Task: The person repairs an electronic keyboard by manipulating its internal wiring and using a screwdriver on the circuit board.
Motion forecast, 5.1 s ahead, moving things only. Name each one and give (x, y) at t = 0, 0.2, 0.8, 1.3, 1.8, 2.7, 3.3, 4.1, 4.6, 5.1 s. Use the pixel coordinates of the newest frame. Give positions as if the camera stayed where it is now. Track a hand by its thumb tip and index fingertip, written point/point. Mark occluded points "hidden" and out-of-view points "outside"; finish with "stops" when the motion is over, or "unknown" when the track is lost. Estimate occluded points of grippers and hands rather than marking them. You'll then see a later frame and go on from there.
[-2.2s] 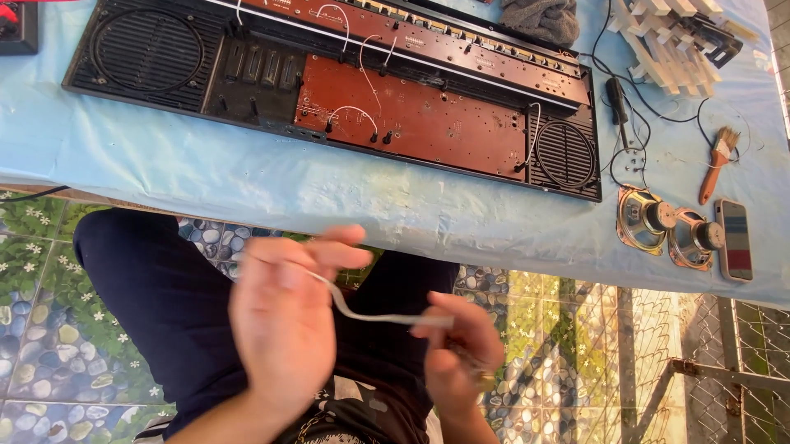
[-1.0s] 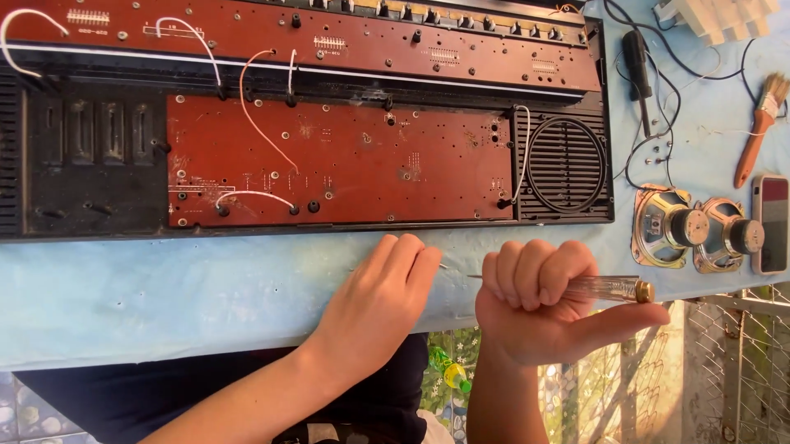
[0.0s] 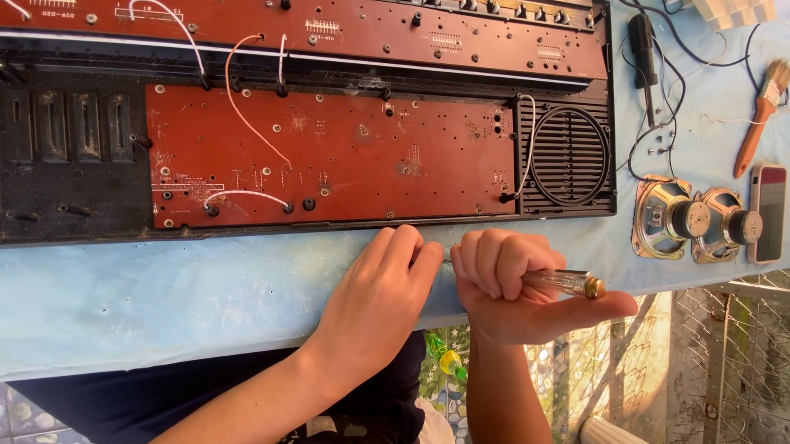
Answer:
clear-handled tester screwdriver with brass cap: (533, 277) (527, 279) (551, 279) (539, 276) (527, 272) (527, 272) (516, 281) (531, 275) stops
left hand: (411, 273)/(428, 262) (414, 274)/(428, 261) (412, 291)/(431, 256) (412, 290)/(431, 257) (418, 288)/(431, 255) (416, 279)/(421, 253) stops
right hand: (630, 315)/(518, 296) (627, 320)/(516, 296) (646, 306)/(536, 292) (637, 312)/(525, 291) (620, 303)/(516, 286) (613, 320)/(513, 287) (599, 334)/(506, 287) (620, 321)/(517, 290) stops

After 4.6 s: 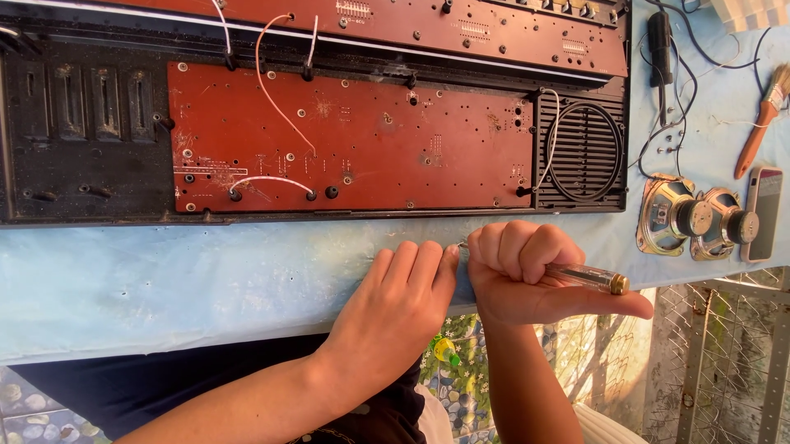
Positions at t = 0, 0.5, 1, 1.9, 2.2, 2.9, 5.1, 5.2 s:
clear-handled tester screwdriver with brass cap: (555, 270) (559, 273) (522, 278) (533, 255) (566, 246) (561, 270) (528, 279) (533, 274)
left hand: (435, 269)/(434, 249) (433, 272)/(437, 250) (425, 281)/(433, 264) (437, 279)/(447, 248) (426, 282)/(451, 244) (426, 276)/(449, 241) (437, 243)/(435, 235) (440, 248)/(442, 243)
right hand: (644, 318)/(537, 281) (646, 323)/(539, 284) (597, 337)/(510, 285) (631, 313)/(505, 271) (648, 253)/(572, 261) (653, 271)/(563, 295) (584, 269)/(514, 280) (594, 277)/(525, 278)

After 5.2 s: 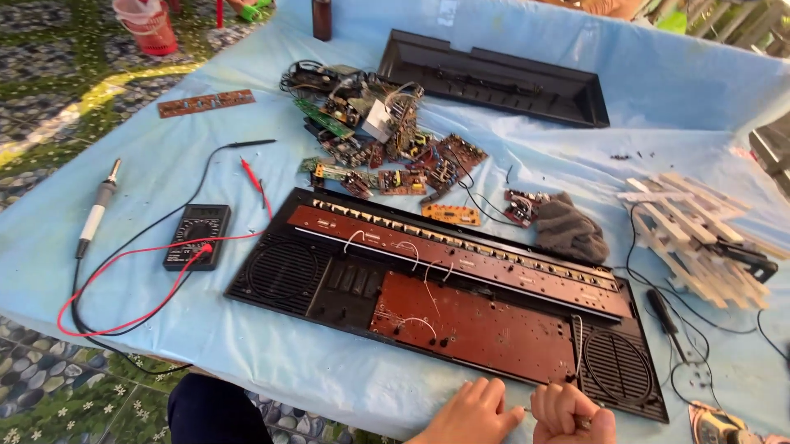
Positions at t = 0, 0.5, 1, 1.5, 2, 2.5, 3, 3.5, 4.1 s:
clear-handled tester screwdriver with brass cap: (570, 418) (597, 409) (585, 400) (569, 397) (539, 393) (550, 376) (560, 376) (567, 392) (569, 378)
left hand: (508, 417)/(509, 413) (502, 422)/(517, 411) (508, 420)/(518, 407) (500, 418)/(512, 404) (501, 411)/(504, 404) (494, 401)/(498, 397) (491, 401)/(500, 399) (497, 401)/(500, 403) (498, 403)/(508, 406)
right hand: (607, 411)/(571, 433) (644, 406)/(599, 430) (631, 391)/(589, 418) (616, 390)/(579, 417) (564, 392)/(542, 415) (597, 369)/(555, 385) (610, 370)/(567, 384) (626, 391)/(572, 402) (628, 375)/(574, 384)

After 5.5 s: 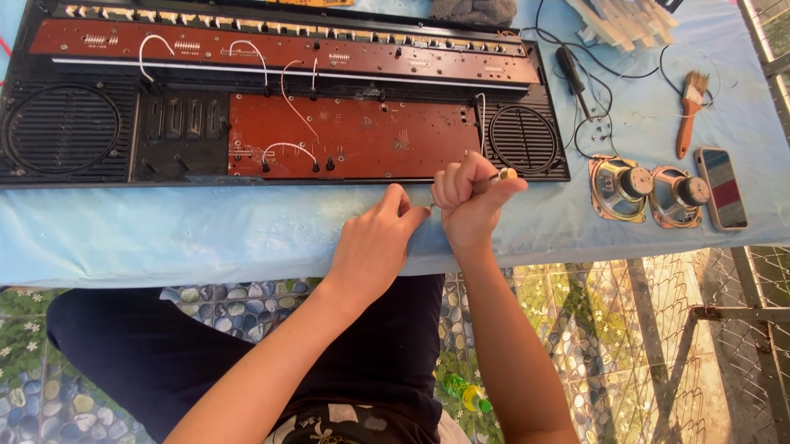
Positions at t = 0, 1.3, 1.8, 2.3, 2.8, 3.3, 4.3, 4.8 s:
clear-handled tester screwdriver with brass cap: (475, 189) (460, 207) (464, 198) (493, 180) (487, 184) (487, 188) hidden hidden
white flat ribbon cable: hidden (418, 219) (400, 234) (397, 233) (396, 231) (397, 231) hidden hidden
left hand: (399, 220)/(421, 217) (417, 225)/(424, 220) (406, 243)/(420, 220) stops
right hand: (530, 186)/(465, 198) (439, 215)/(448, 219) (447, 202)/(465, 212) (548, 168)/(487, 205) (542, 177)/(482, 207) (545, 183)/(482, 210) unknown

